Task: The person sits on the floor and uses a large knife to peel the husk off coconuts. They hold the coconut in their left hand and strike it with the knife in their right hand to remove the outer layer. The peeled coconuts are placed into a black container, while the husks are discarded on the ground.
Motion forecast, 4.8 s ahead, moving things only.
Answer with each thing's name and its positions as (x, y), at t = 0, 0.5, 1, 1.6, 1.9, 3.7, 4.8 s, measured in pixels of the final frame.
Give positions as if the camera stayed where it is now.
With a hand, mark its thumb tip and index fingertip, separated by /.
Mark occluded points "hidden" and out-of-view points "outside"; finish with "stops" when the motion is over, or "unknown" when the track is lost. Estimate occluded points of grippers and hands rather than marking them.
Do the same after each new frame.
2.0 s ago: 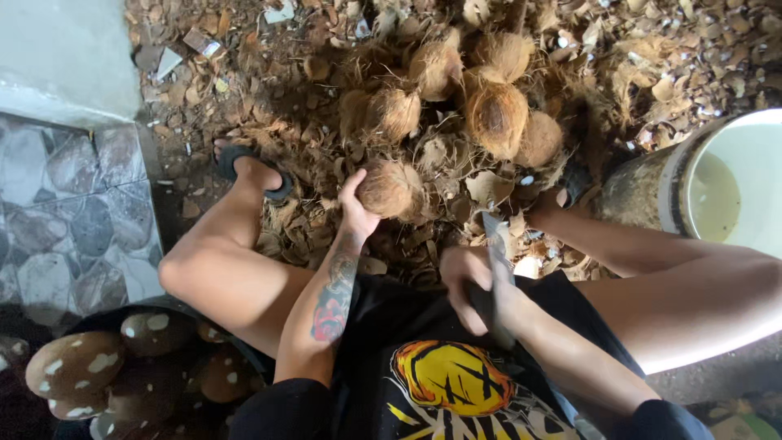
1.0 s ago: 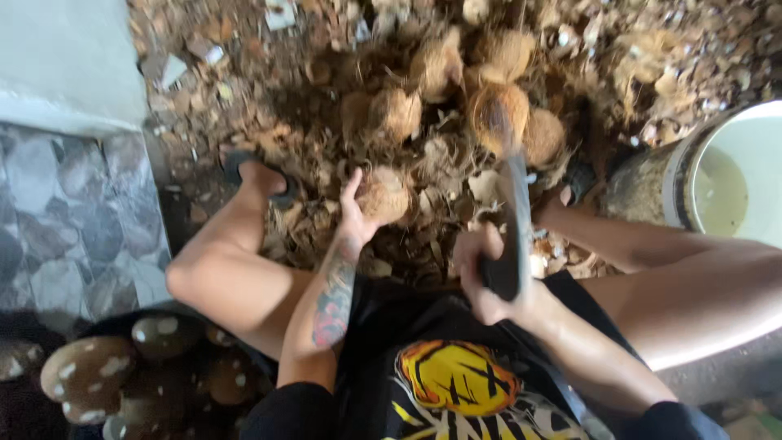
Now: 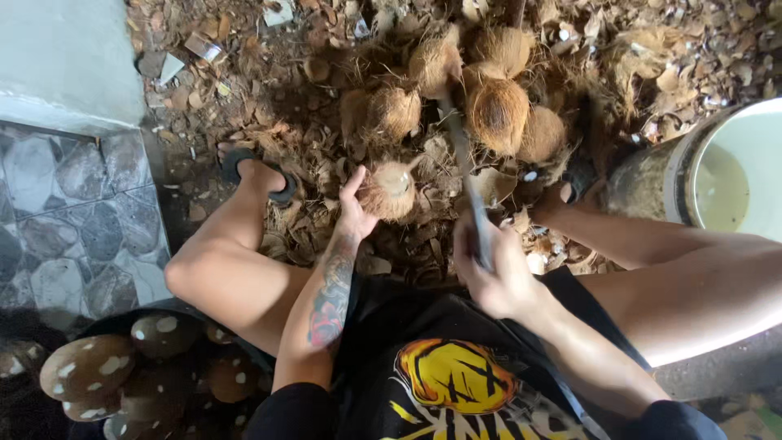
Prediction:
round brown coconut: (387, 191) (385, 190) (384, 163) (387, 182) (387, 187) (386, 165) (382, 176)
large curved knife: (470, 189) (448, 213) (440, 198) (444, 240) (435, 216) (448, 218) (426, 207)
left hand: (364, 170)/(379, 183) (357, 164)/(374, 161) (365, 160)/(372, 166) (367, 163)/(375, 153) (366, 169)/(377, 168) (366, 165)/(383, 164) (368, 168)/(381, 175)
right hand: (457, 245)/(457, 258) (440, 252)/(441, 258) (443, 250)/(420, 232) (442, 271)/(440, 275) (453, 266)/(450, 254) (434, 244)/(439, 255) (438, 260)/(436, 251)

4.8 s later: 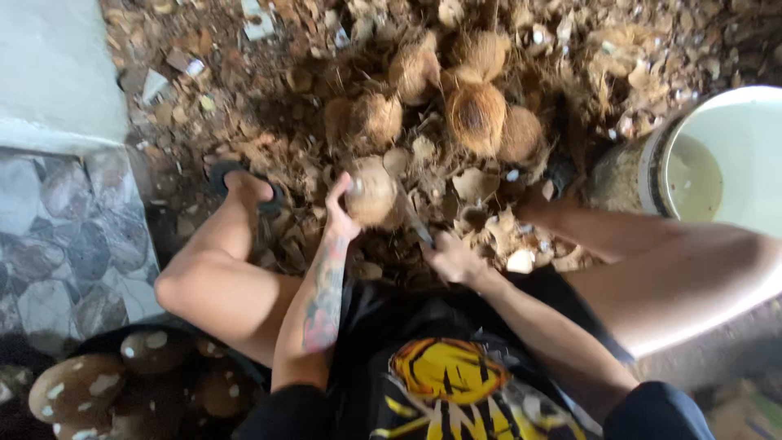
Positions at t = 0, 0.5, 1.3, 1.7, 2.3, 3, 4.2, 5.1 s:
round brown coconut: (370, 193) (374, 200) (375, 202) (376, 207) (375, 204) (381, 202) (374, 196) (389, 214)
large curved knife: (413, 220) (420, 239) (504, 332) (459, 236) (500, 236) (538, 295) (456, 262) (432, 213)
right hand: (428, 271)/(426, 263) (433, 276)/(435, 264) (443, 294)/(443, 298) (444, 271)/(448, 271) (447, 276)/(452, 289) (448, 278)/(460, 290) (441, 285)/(445, 289) (441, 271)/(443, 271)

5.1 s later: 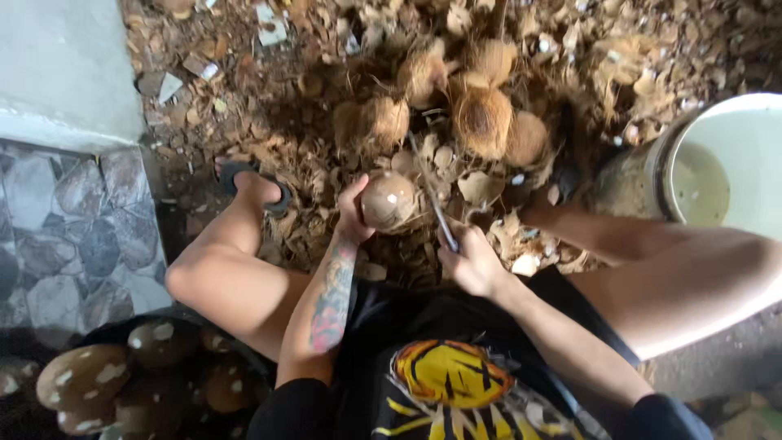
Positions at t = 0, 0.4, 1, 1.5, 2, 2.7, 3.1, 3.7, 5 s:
round brown coconut: (391, 203) (381, 191) (381, 191) (377, 196) (378, 181) (375, 191) (379, 179) (373, 194) (377, 187)
large curved knife: (435, 202) (520, 330) (453, 249) (502, 288) (429, 222) (416, 235) (424, 211) (446, 219) (523, 302)
left hand: (364, 178)/(384, 176) (365, 172)/(383, 178) (365, 175)/(374, 174) (362, 170)/(373, 178) (360, 160)/(371, 174) (364, 168)/(373, 181) (355, 167)/(376, 168) (346, 170)/(364, 171) (349, 173)/(372, 180)
right hand: (442, 259)/(444, 260) (454, 277)/(456, 277) (428, 267)/(434, 268) (436, 249)/(439, 267) (426, 277)/(427, 268) (437, 259)/(440, 274) (418, 257)/(423, 264) (440, 256)/(446, 284) (434, 248)/(435, 248)

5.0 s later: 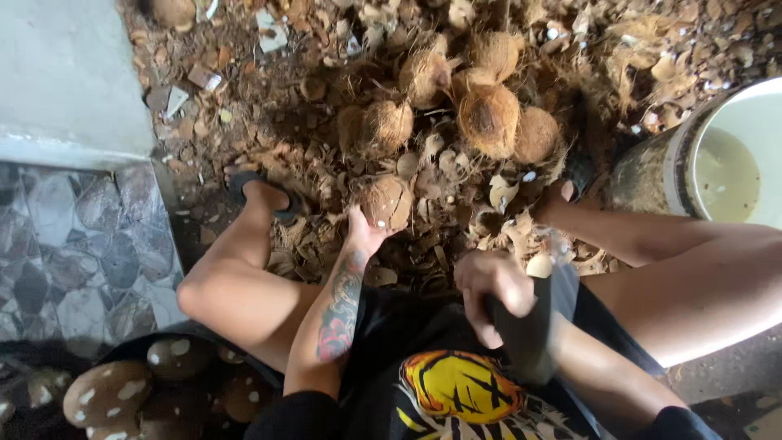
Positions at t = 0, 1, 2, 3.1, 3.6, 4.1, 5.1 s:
large curved knife: (540, 318) (458, 223) (461, 233) (434, 229) (457, 235) (451, 240) (408, 260)
right hand: (445, 265)/(446, 264) (451, 270)/(457, 267) (452, 294)/(455, 311) (446, 276)/(458, 274) (453, 274)/(459, 287) (445, 276)/(457, 286) (446, 296)/(450, 279)

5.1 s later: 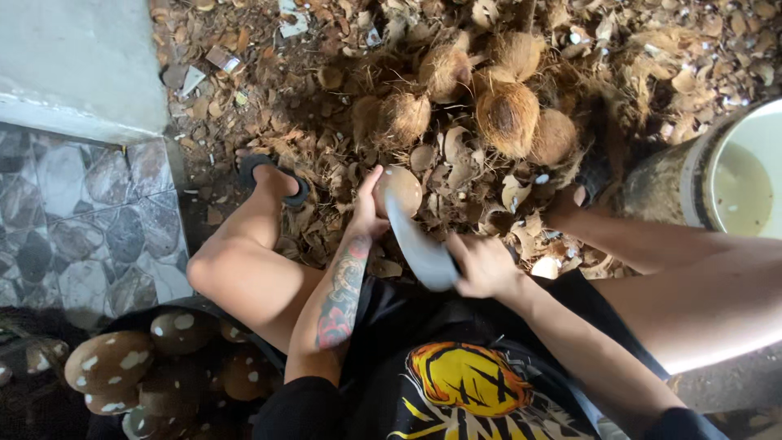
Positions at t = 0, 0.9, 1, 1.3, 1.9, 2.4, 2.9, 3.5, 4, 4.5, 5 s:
round brown coconut: (398, 193) (388, 192) (386, 195) (385, 196) (392, 197) (393, 198) (391, 201) (398, 204) (388, 204) (404, 214) (399, 194)
large curved knife: (418, 244) (461, 214) (452, 255) (446, 211) (436, 233) (440, 228) (450, 211) (444, 226) (435, 236) (449, 229) (450, 212)
left hand: (384, 169)/(394, 179) (367, 170)/(381, 178) (367, 173)/(379, 182) (360, 177)/(386, 178) (368, 175)/(394, 167) (373, 168)/(395, 177) (368, 177)/(403, 175) (384, 178)/(406, 179) (364, 176)/(395, 179) (393, 175)/(406, 186) (367, 174)/(395, 174)
right hand: (454, 283)/(459, 266) (460, 265)/(463, 251) (444, 288)/(453, 262) (453, 267)/(460, 259) (446, 275)/(455, 261) (456, 271)/(460, 256) (459, 272)/(459, 252) (454, 277)/(459, 253) (458, 276)/(455, 253) (459, 273)/(462, 255) (470, 277)/(467, 246)

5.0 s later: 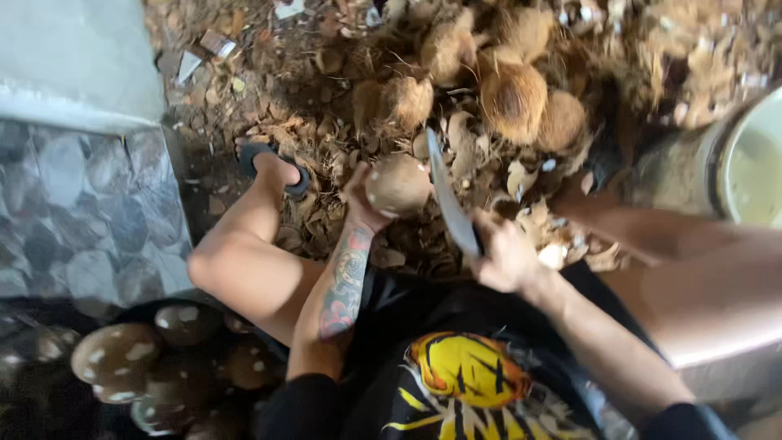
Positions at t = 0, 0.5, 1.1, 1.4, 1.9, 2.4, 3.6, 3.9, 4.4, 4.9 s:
round brown coconut: (398, 185) (401, 187) (399, 183) (393, 184) (400, 194) (396, 188) (395, 191) (332, 196) (185, 378) (280, 339)
large curved knife: (451, 202) (441, 213) (445, 234) (450, 211) (447, 207) (455, 205) (444, 140) (440, 146) (434, 158) (434, 158)
left hand: (365, 166)/(394, 164) (390, 164)/(404, 169) (385, 161)/(399, 163) (361, 164)/(381, 154) (390, 170)/(404, 175) (374, 169)/(396, 170) (393, 168)/(393, 164) (295, 180)/(313, 161) (95, 412)/(181, 375) (193, 392)/(267, 353)
right hand: (473, 267)/(469, 236) (465, 273)/(462, 245) (454, 277)/(452, 249) (453, 259)/(460, 257) (455, 262)/(462, 252) (453, 252)/(453, 227) (445, 175)/(449, 176) (340, 189)/(341, 174) (188, 381)/(202, 351) (294, 337)/(286, 319)

